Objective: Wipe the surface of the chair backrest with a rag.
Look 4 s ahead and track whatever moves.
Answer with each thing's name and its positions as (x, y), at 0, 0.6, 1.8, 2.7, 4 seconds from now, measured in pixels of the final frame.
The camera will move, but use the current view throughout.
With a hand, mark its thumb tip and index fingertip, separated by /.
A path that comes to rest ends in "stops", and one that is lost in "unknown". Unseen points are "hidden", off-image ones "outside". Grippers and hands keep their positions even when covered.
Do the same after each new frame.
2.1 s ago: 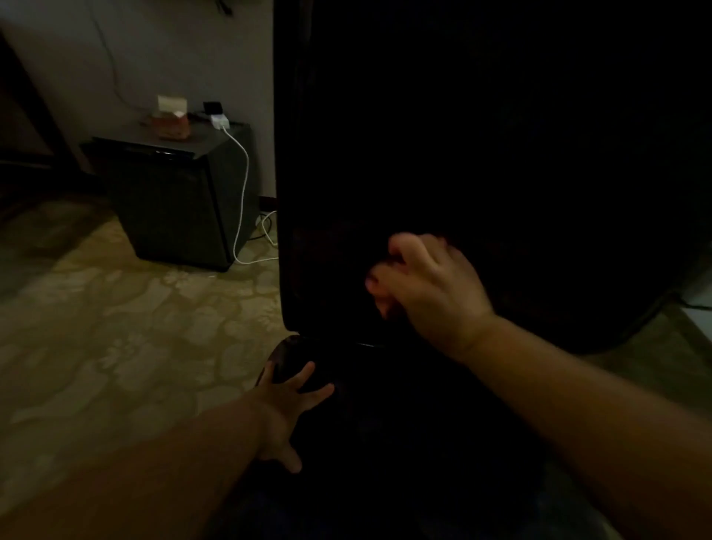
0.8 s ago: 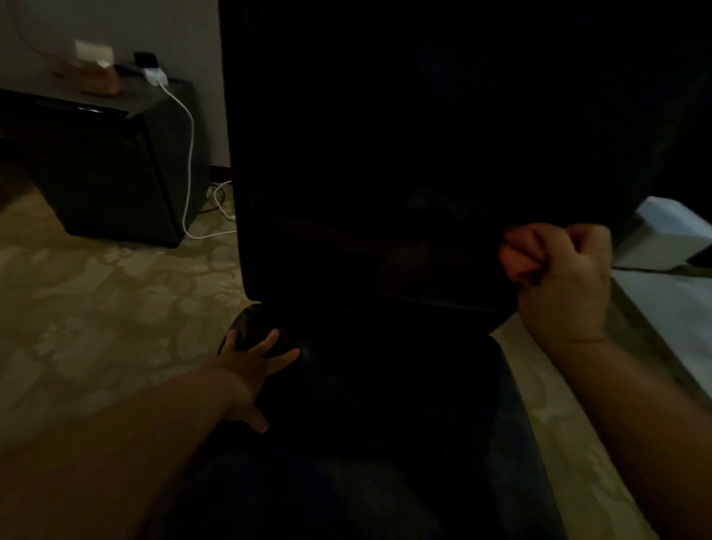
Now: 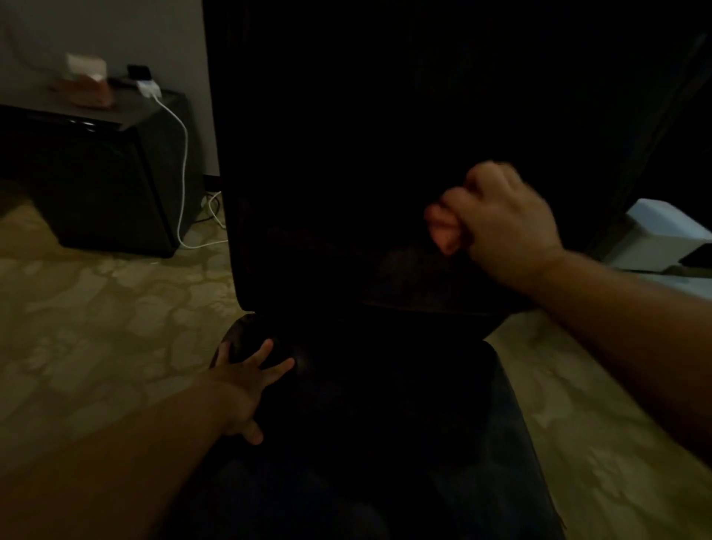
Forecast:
orange-red rag: (447, 226) (405, 218) (488, 342) (464, 335) (410, 319)
left hand: (258, 439)/(292, 356) (251, 446)/(288, 355) (255, 441)/(289, 352) (255, 438)/(291, 352) (252, 455)/(290, 355)
right hand: (448, 216)/(454, 200) (412, 209)/(421, 196) (497, 319)/(490, 325) (469, 309)/(465, 323) (414, 291)/(410, 304)

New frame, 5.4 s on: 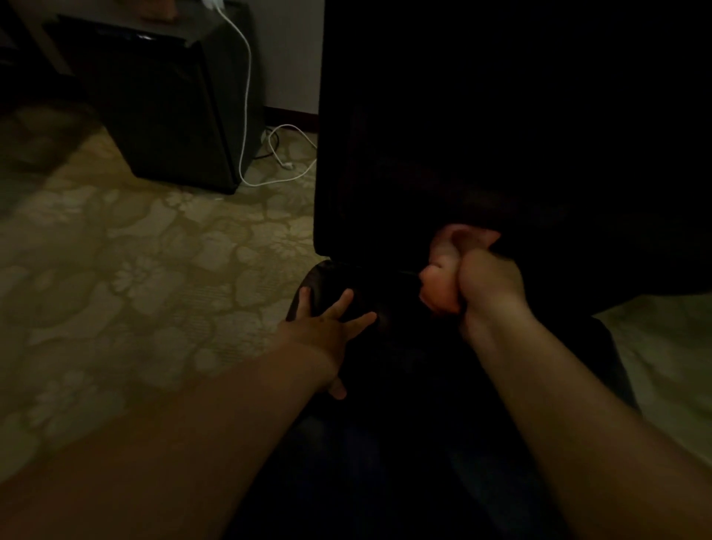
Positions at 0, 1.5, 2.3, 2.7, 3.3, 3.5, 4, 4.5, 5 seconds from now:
orange-red rag: (447, 267) (369, 265) (416, 294) (662, 327) outside (663, 210) (642, 204) (592, 215) (604, 186)
left hand: (334, 400)/(372, 310) (356, 371)/(299, 292) (349, 367)/(300, 289) (394, 391)/(364, 296) (381, 386)/(355, 286) (386, 388)/(355, 285) (390, 392)/(356, 284) (388, 389)/(360, 284) (391, 391)/(363, 285)
right hand: (451, 244)/(444, 254) (385, 238)/(375, 261) (418, 274)/(411, 281) (649, 323)/(693, 309) outside (691, 221)/(682, 203) (652, 196)/(665, 170) (600, 210)/(624, 190) (612, 158)/(634, 148)

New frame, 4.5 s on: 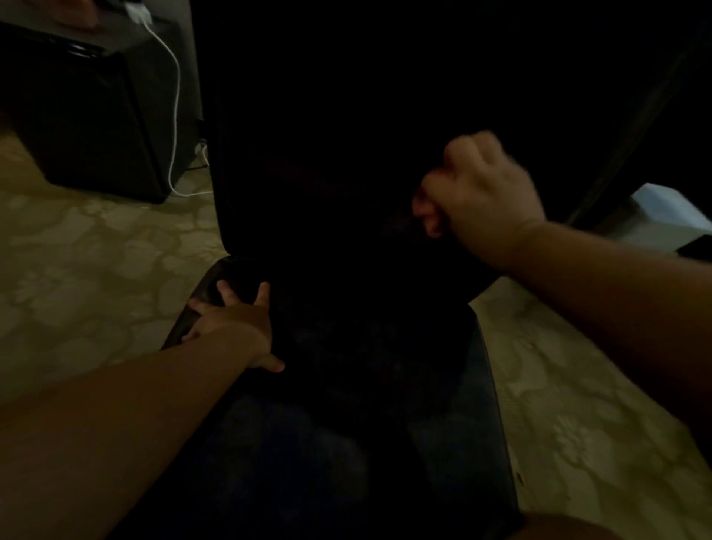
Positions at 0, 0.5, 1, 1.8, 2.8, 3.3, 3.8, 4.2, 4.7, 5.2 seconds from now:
orange-red rag: (428, 209) (426, 185) (393, 172) (361, 242) (247, 195) (437, 246) (307, 228) (482, 293) (443, 372) (421, 375)
left hand: (286, 372)/(265, 279) (287, 372)/(267, 278) (285, 371)/(268, 279) (288, 370)/(266, 279) (293, 368)/(269, 280) (294, 367)/(272, 281) (291, 366)/(269, 283) (287, 364)/(267, 286) (277, 368)/(254, 305) (248, 381)/(228, 335)
right hand: (433, 206)/(447, 190) (425, 163)/(443, 157) (392, 145)/(401, 133) (368, 234)/(372, 222) (248, 193)/(250, 168) (447, 248)/(446, 231) (306, 212)/(311, 204) (494, 304)/(490, 288) (459, 396)/(448, 366) (416, 385)/(432, 368)

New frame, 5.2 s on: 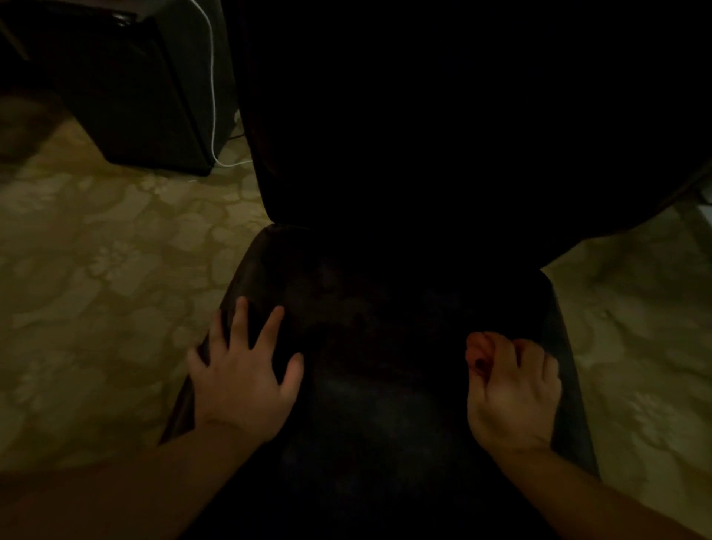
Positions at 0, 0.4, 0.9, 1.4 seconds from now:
orange-red rag: (483, 352) (487, 312) (464, 237) (367, 133)
left hand: (298, 355)/(276, 308) (316, 312)/(296, 272) (300, 267)/(280, 234) (303, 258)/(288, 225)
right hand: (478, 363)/(496, 344) (484, 322)/(501, 303) (461, 248)/(472, 239) (381, 126)/(358, 116)

